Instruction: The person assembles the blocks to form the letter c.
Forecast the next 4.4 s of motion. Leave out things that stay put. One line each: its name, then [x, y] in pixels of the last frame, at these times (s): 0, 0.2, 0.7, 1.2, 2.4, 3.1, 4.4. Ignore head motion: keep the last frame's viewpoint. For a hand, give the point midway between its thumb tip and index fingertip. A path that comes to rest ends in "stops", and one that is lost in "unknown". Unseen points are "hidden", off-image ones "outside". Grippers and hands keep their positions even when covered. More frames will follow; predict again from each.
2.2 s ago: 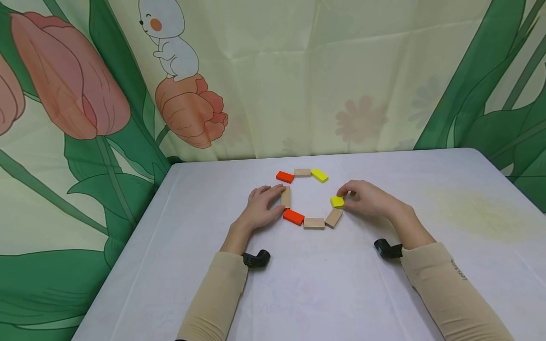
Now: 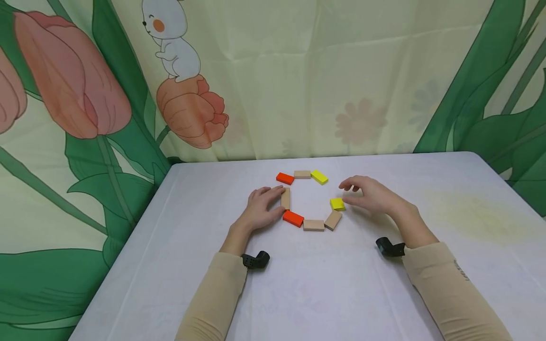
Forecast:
right hand: [345, 194] [345, 193] [334, 180] [319, 171] [294, 170] [287, 177] [294, 179]

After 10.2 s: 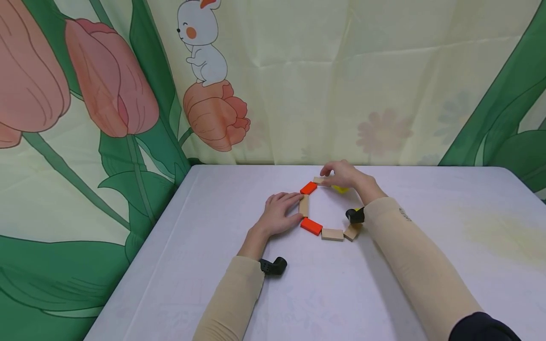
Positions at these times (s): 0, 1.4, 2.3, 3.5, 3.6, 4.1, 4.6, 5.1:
right hand: [325, 180] [328, 182] [327, 183] [328, 180] [329, 179] [336, 179] [342, 182] [342, 185]

